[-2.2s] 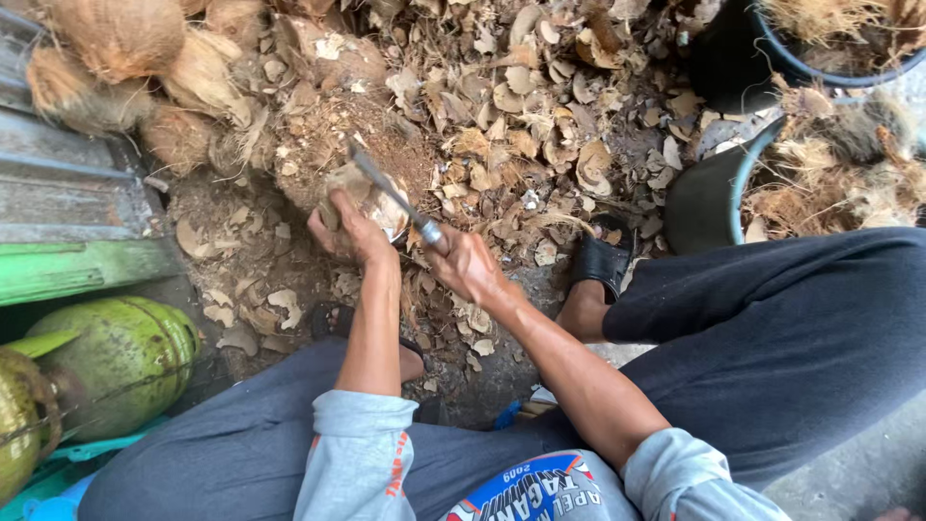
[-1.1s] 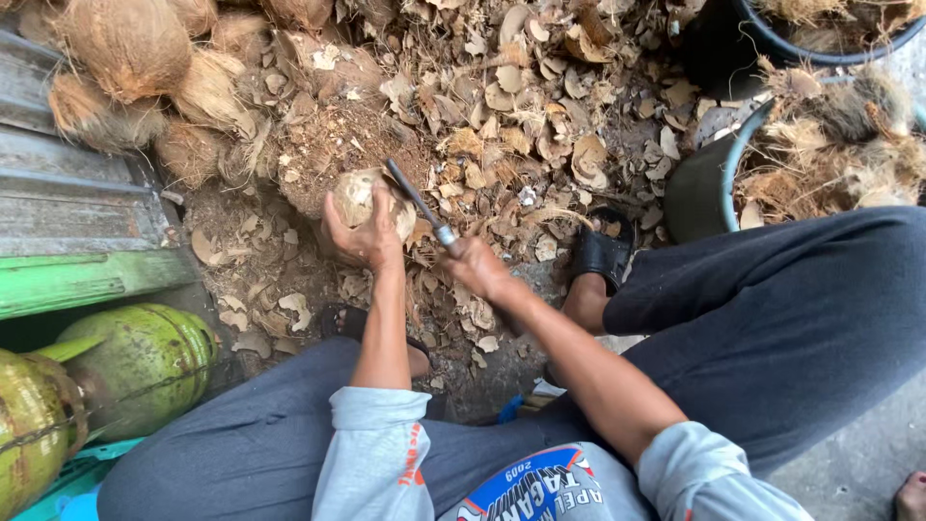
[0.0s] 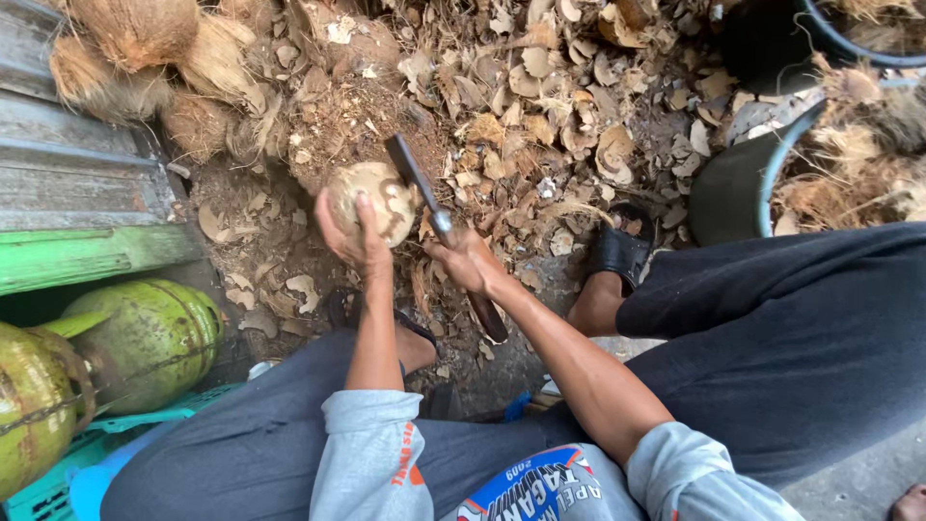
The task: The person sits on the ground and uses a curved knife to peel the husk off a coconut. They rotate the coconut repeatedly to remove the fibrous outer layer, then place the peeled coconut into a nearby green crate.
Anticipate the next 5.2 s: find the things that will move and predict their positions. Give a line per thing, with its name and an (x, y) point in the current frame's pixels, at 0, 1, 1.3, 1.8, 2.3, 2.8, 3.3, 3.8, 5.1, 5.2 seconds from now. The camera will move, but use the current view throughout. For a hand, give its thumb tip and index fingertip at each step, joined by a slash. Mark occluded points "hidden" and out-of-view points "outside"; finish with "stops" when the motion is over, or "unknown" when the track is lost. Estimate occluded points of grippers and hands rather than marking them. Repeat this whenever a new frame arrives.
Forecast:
curved knife with wooden handle: (440, 220) (449, 219) (456, 209) (438, 222) (447, 217) (438, 209) (445, 208) (447, 207) (451, 220) (460, 228)
left hand: (363, 202)/(328, 191) (359, 204)/(331, 184) (352, 206)/(328, 190) (341, 186)/(320, 178) (347, 165)/(354, 173) (350, 166)/(357, 177) (357, 172)/(359, 182) (368, 176)/(351, 175) (358, 202)/(338, 198) (357, 201)/(335, 197)
right hand: (428, 246)/(447, 257) (441, 243)/(443, 245) (453, 242)/(456, 245) (428, 250)/(438, 255) (436, 239)/(454, 255) (432, 239)/(444, 254) (435, 238)/(449, 254) (438, 229)/(458, 244) (443, 241)/(451, 258) (450, 250)/(455, 264)

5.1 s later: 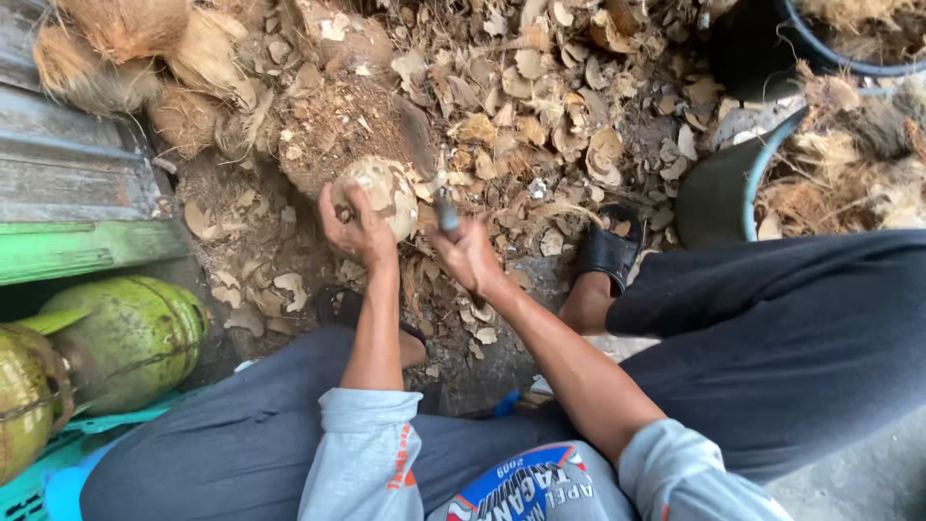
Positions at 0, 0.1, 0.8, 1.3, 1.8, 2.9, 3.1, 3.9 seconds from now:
curved knife with wooden handle: (444, 207) (454, 216) (451, 215) (462, 201) (439, 201) (438, 219) (442, 198) (446, 201)
left hand: (350, 189)/(330, 185) (349, 187)/(327, 184) (347, 177)/(337, 175) (338, 161)/(339, 163) (344, 155)/(349, 158) (346, 163)/(347, 165) (347, 167)/(352, 170) (346, 168)/(349, 173)
right hand: (436, 229)/(445, 245) (443, 238)/(448, 252) (449, 244)/(462, 253) (447, 220)/(456, 220) (425, 219)/(448, 234) (421, 227)/(440, 245) (426, 220)/(439, 238) (428, 227)/(439, 236)

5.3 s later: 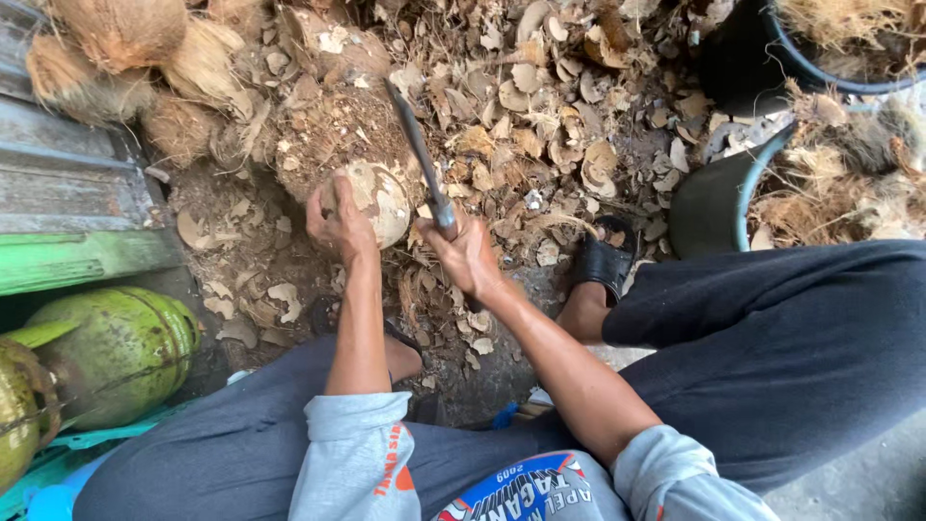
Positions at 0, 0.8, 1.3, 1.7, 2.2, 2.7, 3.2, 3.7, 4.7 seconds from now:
pale dehusked coconut: (368, 205) (364, 209) (360, 230) (353, 221) (345, 205) (347, 211) (346, 206) (359, 213) (369, 210)
curved knife with wooden handle: (440, 208) (437, 228) (443, 226) (448, 210) (429, 215) (423, 225) (416, 232) (434, 214) (441, 198)
left hand: (340, 178)/(332, 178) (352, 182)/(336, 185) (361, 211)/(320, 199) (327, 197)/(309, 204) (337, 192)/(300, 180) (339, 201)/(300, 191) (337, 199)/(300, 187) (317, 189)/(310, 207) (338, 184)/(336, 182)
right hand: (427, 234)/(437, 243) (428, 258)/(442, 269) (436, 250)/(451, 253) (433, 231)/(451, 238) (415, 228)/(427, 240) (415, 248)/(433, 260) (412, 255)/(424, 269) (419, 239)/(429, 239) (423, 222)/(437, 240)

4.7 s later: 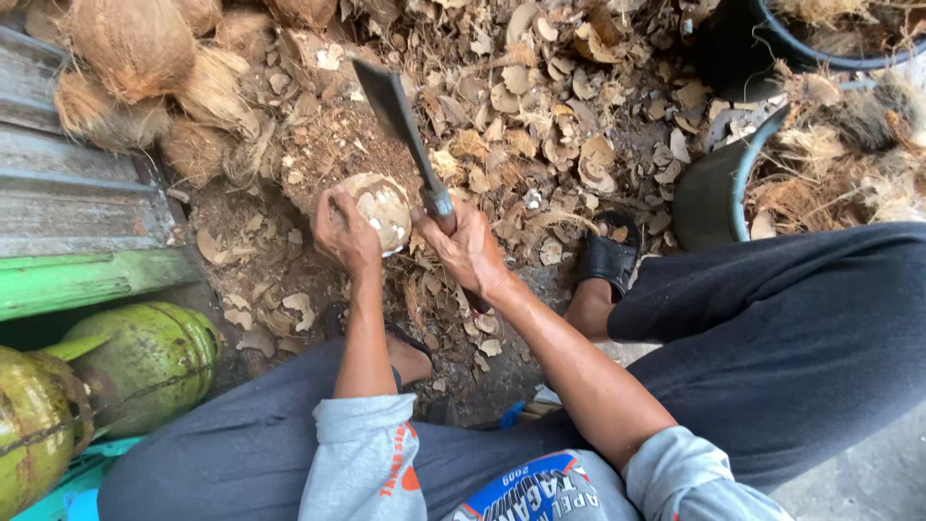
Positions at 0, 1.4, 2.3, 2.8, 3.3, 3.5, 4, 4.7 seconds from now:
curved knife with wooden handle: (435, 200) (431, 221) (433, 235) (450, 197) (434, 213) (430, 235) (430, 229) (440, 222)
left hand: (336, 192)/(335, 191) (376, 205)/(315, 187) (371, 196)/(334, 190) (361, 208)/(332, 188) (361, 205)/(327, 191) (360, 206)/(326, 190) (361, 204)/(323, 189) (355, 210)/(323, 194)
right hand: (419, 225)/(435, 241) (423, 249)/(445, 260) (425, 258)/(440, 271) (428, 223)/(439, 241) (418, 236)/(436, 250) (429, 251)/(434, 252) (433, 251)/(436, 258) (437, 253)/(442, 249)

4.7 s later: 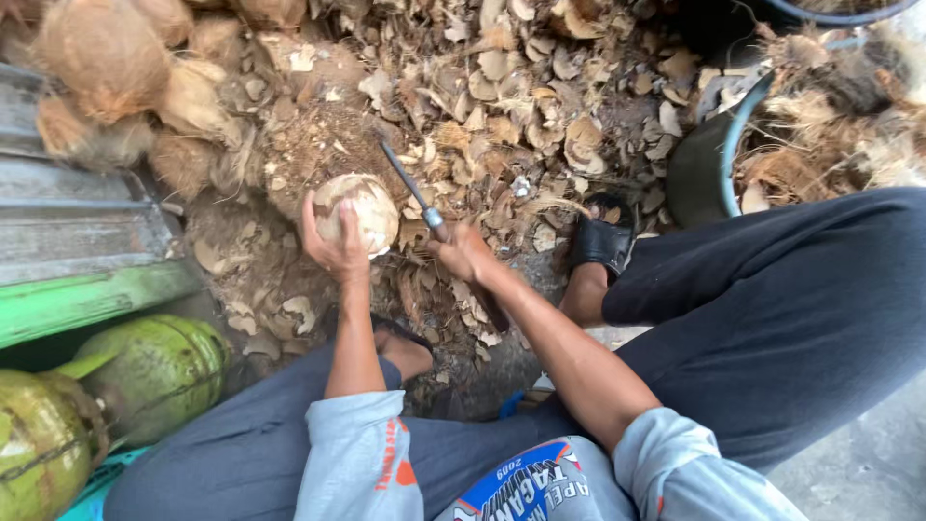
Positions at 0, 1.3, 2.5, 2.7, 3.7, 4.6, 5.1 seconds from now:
pale dehusked coconut: (356, 216) (351, 218) (327, 226) (334, 221) (344, 224) (345, 224) (342, 235)
curved knife with wooden handle: (431, 217) (424, 227) (426, 219) (432, 224) (412, 222) (409, 225) (412, 230)
left hand: (341, 214)/(308, 200) (332, 200)/(311, 199) (349, 200)/(290, 190) (328, 192)/(299, 185) (322, 201)/(305, 198) (329, 210)/(315, 198) (325, 213)/(307, 200)
right hand: (430, 249)/(436, 244) (415, 248)/(426, 258) (414, 242)/(430, 239) (418, 241)/(431, 235) (402, 240)/(411, 248) (405, 251)/(415, 257) (399, 243)/(404, 251)

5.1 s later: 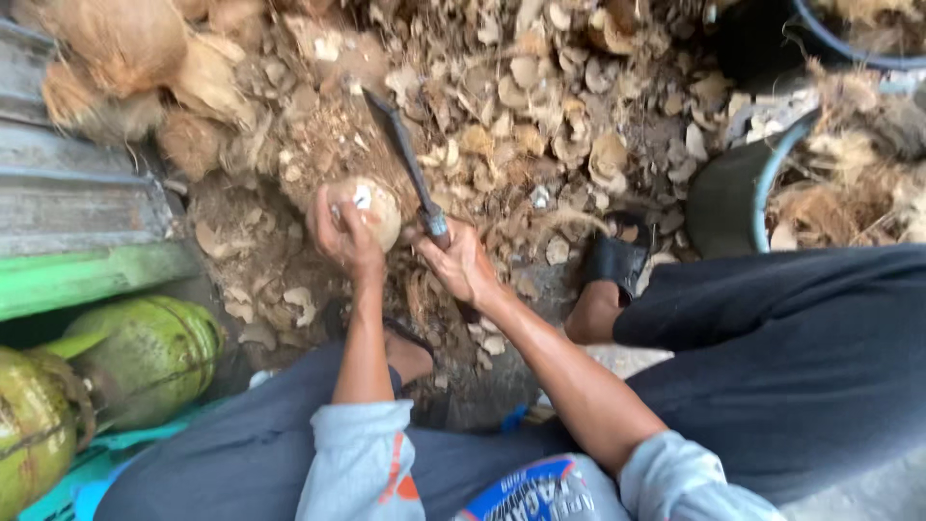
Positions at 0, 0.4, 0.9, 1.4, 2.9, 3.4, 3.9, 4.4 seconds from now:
pale dehusked coconut: (359, 217) (362, 209) (361, 202) (364, 197) (358, 212) (357, 202) (355, 189) (353, 199)
curved knife with wooden handle: (433, 220) (446, 206) (426, 220) (449, 181) (427, 236) (426, 226) (425, 203) (414, 222)
left hand: (345, 193)/(327, 178) (345, 187)/(326, 171) (342, 188)/(327, 176) (347, 184)/(335, 165) (332, 183)/(320, 171) stops
right hand: (418, 233)/(422, 240) (420, 229)/(436, 243) (419, 234)/(427, 238) (425, 212)/(446, 227) (421, 249)/(428, 249) (412, 244)/(427, 256) (423, 243)/(438, 256) (412, 245)/(420, 243)

